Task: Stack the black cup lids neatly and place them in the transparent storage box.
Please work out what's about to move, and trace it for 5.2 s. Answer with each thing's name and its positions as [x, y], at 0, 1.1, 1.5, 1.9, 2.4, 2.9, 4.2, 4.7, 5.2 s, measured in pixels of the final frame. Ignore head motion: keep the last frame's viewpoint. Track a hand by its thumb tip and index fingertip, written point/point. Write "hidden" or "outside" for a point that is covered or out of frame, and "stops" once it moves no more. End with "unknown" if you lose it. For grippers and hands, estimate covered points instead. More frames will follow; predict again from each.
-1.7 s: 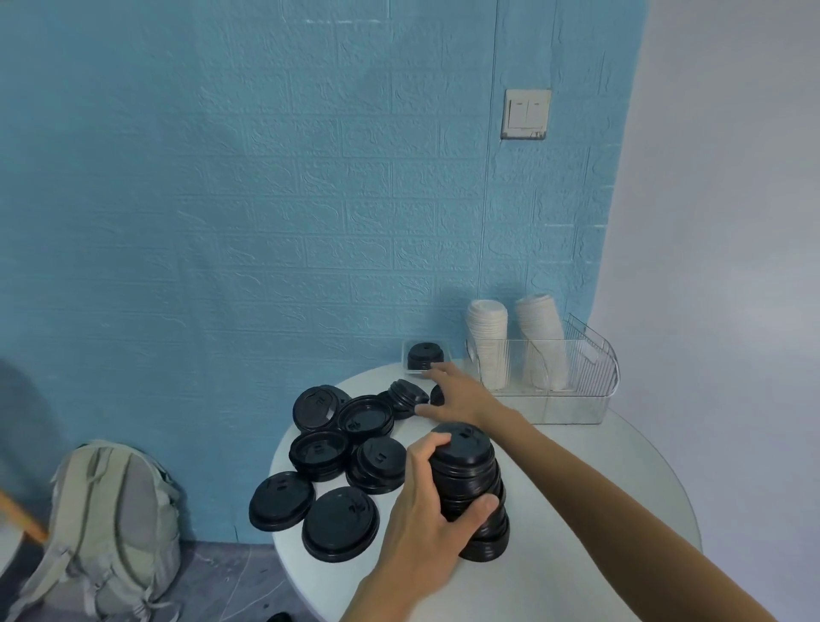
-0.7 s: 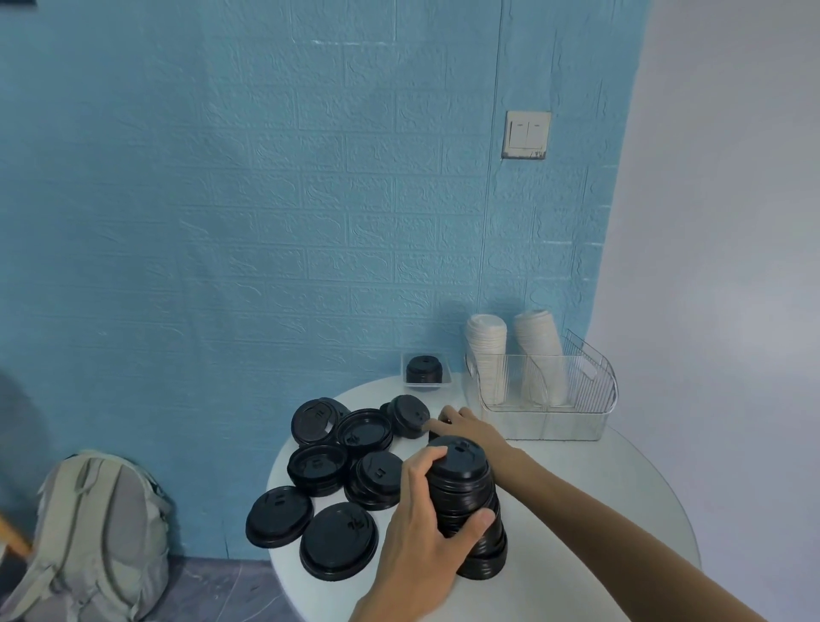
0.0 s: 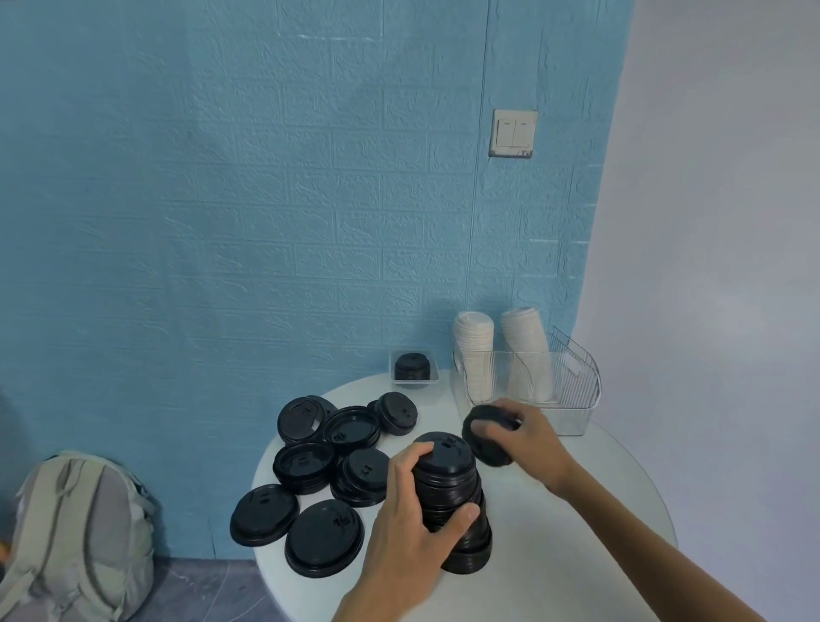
tall stack of black cup lids: [452, 500] [457, 499] [459, 494] [470, 499] [485, 487] [500, 452] [503, 346] [499, 346] [494, 351]
short stack of black cup lids: [489, 435] [449, 437] [449, 432] [457, 437] [476, 433] [496, 418] hidden hidden hidden
left hand: [479, 513]/[435, 443] [487, 509]/[423, 421] [439, 422]/[436, 409] [434, 426]/[441, 429] [463, 428]/[477, 437] [471, 408]/[486, 418] [484, 325]/[488, 329] [480, 324]/[486, 328] [475, 332]/[479, 337]
right hand: [473, 426]/[474, 420] [440, 416]/[432, 428] [463, 425]/[434, 446] [482, 425]/[434, 451] [491, 427]/[462, 440] [515, 415]/[489, 420] [520, 333]/[503, 336] [512, 338]/[496, 337] [508, 333]/[493, 340]

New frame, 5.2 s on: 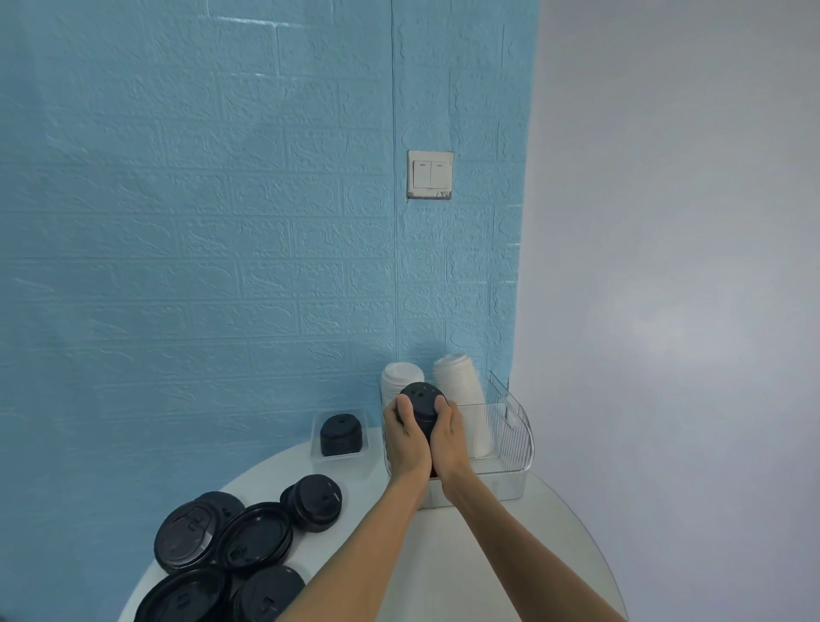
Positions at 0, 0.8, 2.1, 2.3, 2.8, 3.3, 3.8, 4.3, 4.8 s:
tall stack of black cup lids: [424, 415] [426, 433] [425, 414] [421, 412] [425, 418] [415, 434] [415, 453] [418, 458] [419, 459]
left hand: [401, 397]/[408, 398] [398, 405]/[402, 402] [412, 408]/[401, 407] [410, 407]/[399, 399] [420, 409]/[409, 388] [406, 420]/[402, 397] [404, 422]/[400, 395] [407, 411]/[400, 387] [414, 426]/[404, 392]
right hand: [437, 396]/[423, 400] [433, 402]/[417, 415] [432, 408]/[414, 419] [426, 417]/[421, 419] [435, 410]/[415, 418] [418, 413]/[406, 400] [415, 414]/[404, 406] [417, 403]/[411, 391] [419, 413]/[414, 393]

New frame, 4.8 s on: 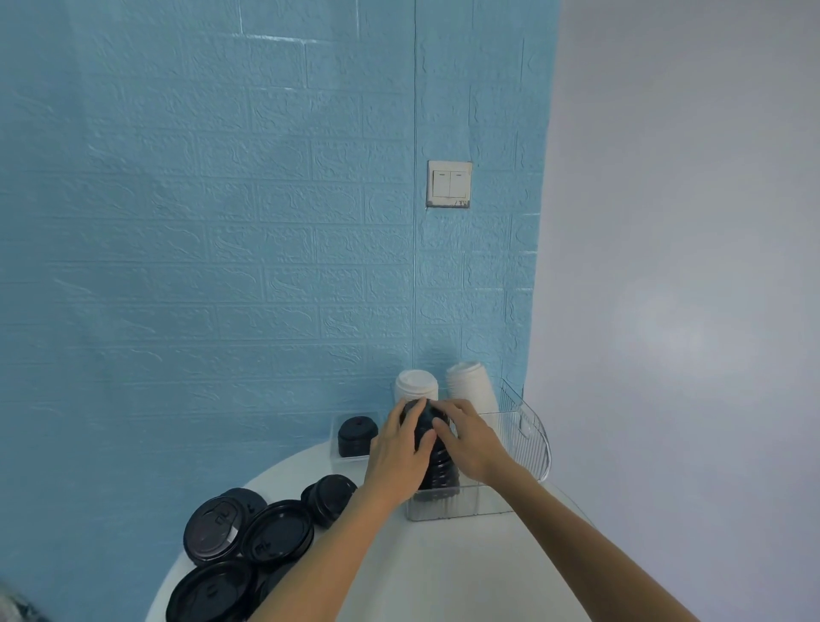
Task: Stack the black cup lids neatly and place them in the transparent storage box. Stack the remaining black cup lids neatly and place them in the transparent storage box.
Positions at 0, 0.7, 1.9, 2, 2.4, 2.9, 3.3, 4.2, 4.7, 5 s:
uneven stack of black cup lids: [269, 582] [269, 582] [269, 582] [269, 582] [269, 582] [269, 582] [269, 582] outside outside outside
nested black cup lids: [210, 593] [210, 593] [210, 593] [210, 593] [210, 593] [210, 593] [210, 593] [262, 592] outside outside
left hand: [432, 429]/[422, 396] [442, 468]/[432, 404] [428, 468]/[432, 414] [430, 470]/[433, 412] [427, 467]/[425, 403] [412, 469]/[402, 404] [292, 500]/[275, 442] outside/[251, 609] outside outside
right hand: [437, 417]/[432, 397] [442, 464]/[447, 473] [454, 470]/[442, 422] [455, 470]/[443, 420] [443, 471]/[443, 406] [428, 478]/[436, 405] [328, 535]/[352, 456] outside outside outside/[391, 583]

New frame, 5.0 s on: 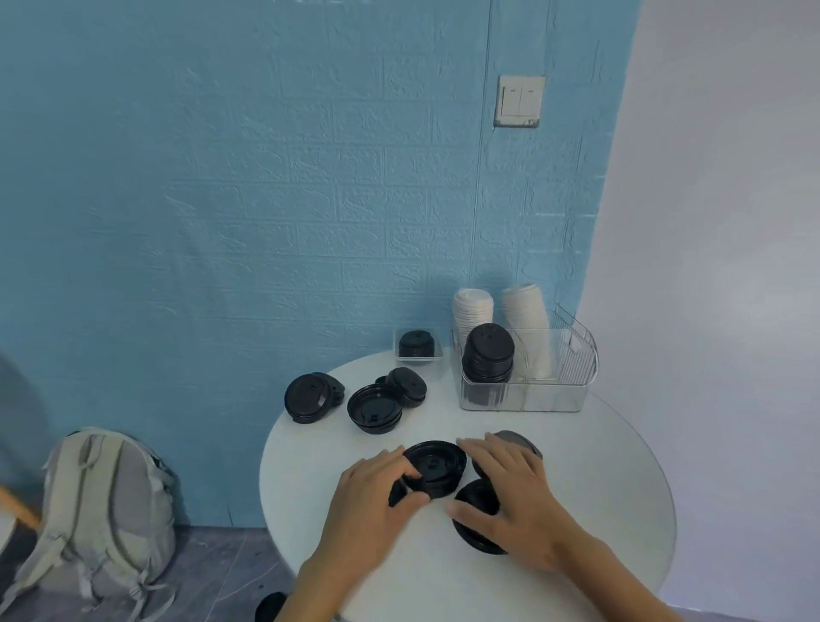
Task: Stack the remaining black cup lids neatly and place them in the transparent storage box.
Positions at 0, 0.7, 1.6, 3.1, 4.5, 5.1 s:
low stack of black cup lids: [396, 494] [401, 505] [392, 497] [405, 483] [420, 485] hidden
wide short stack of black cup lids: [482, 516] [487, 523] [487, 523] [487, 523] [506, 531] [419, 473]
nested black cup lids: [433, 467] [430, 446] [428, 452] [418, 479] [421, 470] [414, 447]
left hand: [431, 492]/[420, 485] [404, 455]/[406, 479] [416, 471]/[406, 457] [430, 519]/[410, 426] [446, 512]/[437, 449] [438, 480]/[426, 427]
right hand: [449, 500]/[455, 434] [415, 482]/[423, 407] [424, 490]/[413, 426] [408, 523]/[394, 444] [500, 580]/[479, 510] [442, 501]/[447, 486]

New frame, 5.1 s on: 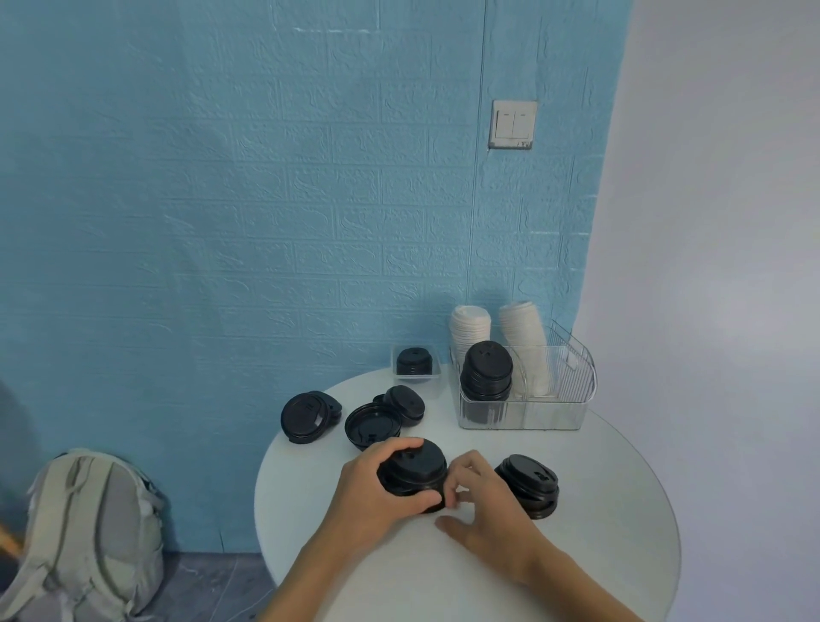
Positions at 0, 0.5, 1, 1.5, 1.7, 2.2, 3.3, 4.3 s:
wide short stack of black cup lids: [419, 496] [435, 502] hidden hidden hidden hidden hidden hidden
uneven stack of black cup lids: [528, 485] [520, 485] [515, 485] [452, 500] [429, 514] [429, 513] hidden hidden
nested black cup lids: [413, 468] [437, 470] [428, 477] [416, 458] [423, 468] [431, 479] [394, 490] [388, 487]
small stack of black cup lids: [404, 405] [404, 405] [404, 405] [404, 405] [404, 405] [404, 405] [401, 402] [400, 444]
left hand: [437, 503]/[425, 448] [460, 499]/[448, 444] [451, 517]/[442, 456] [441, 497]/[427, 438] [450, 499]/[435, 439] [448, 514]/[444, 450] [423, 532]/[400, 468] [415, 493]/[374, 433]
right hand: [442, 524]/[447, 509] [507, 478]/[517, 469] [501, 510]/[502, 470] [445, 541]/[465, 478] [428, 539]/[446, 468] [434, 540]/[457, 445] [409, 417]/[410, 401] [400, 454]/[398, 422]

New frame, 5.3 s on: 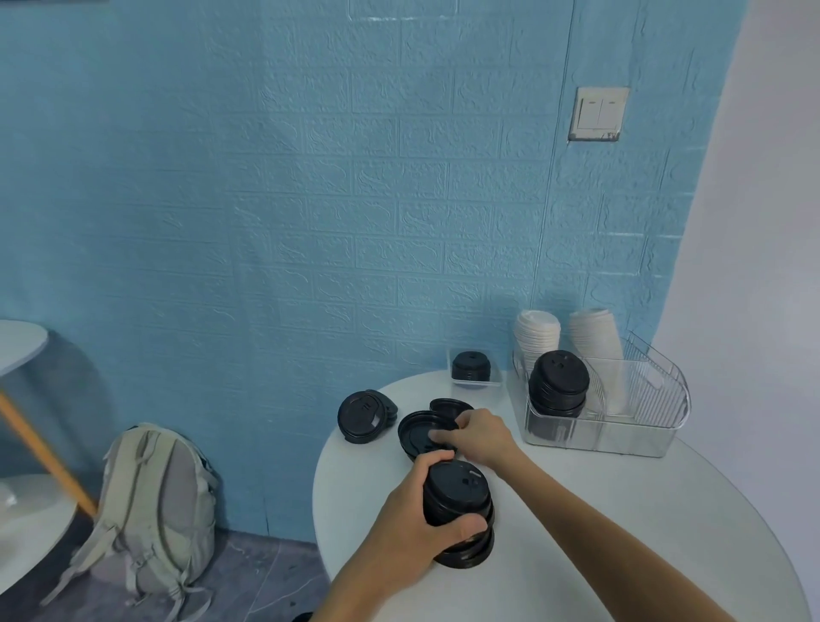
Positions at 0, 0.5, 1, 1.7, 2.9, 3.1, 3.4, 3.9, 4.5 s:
nested black cup lids: [425, 435] [447, 439] [469, 453] [449, 471] [443, 473] [443, 472] [443, 470] hidden hidden
thin stack of black cup lids: [450, 409] [450, 409] [450, 409] [450, 409] [451, 422] [460, 429] [481, 445] [448, 453] [434, 453]
left hand: [484, 523]/[458, 457] [485, 523]/[458, 456] [482, 515]/[428, 434] [480, 524]/[441, 448] [477, 511]/[443, 439] [477, 511]/[443, 440] [477, 509]/[443, 439] [473, 503]/[429, 430] [466, 498]/[433, 437]
right hand: [428, 432]/[459, 444] [454, 447]/[458, 449] [470, 473]/[466, 424] [453, 484]/[453, 468] [466, 451]/[460, 454] [474, 454]/[472, 448] [468, 453]/[466, 413] [446, 482]/[465, 437] [410, 397]/[413, 385]

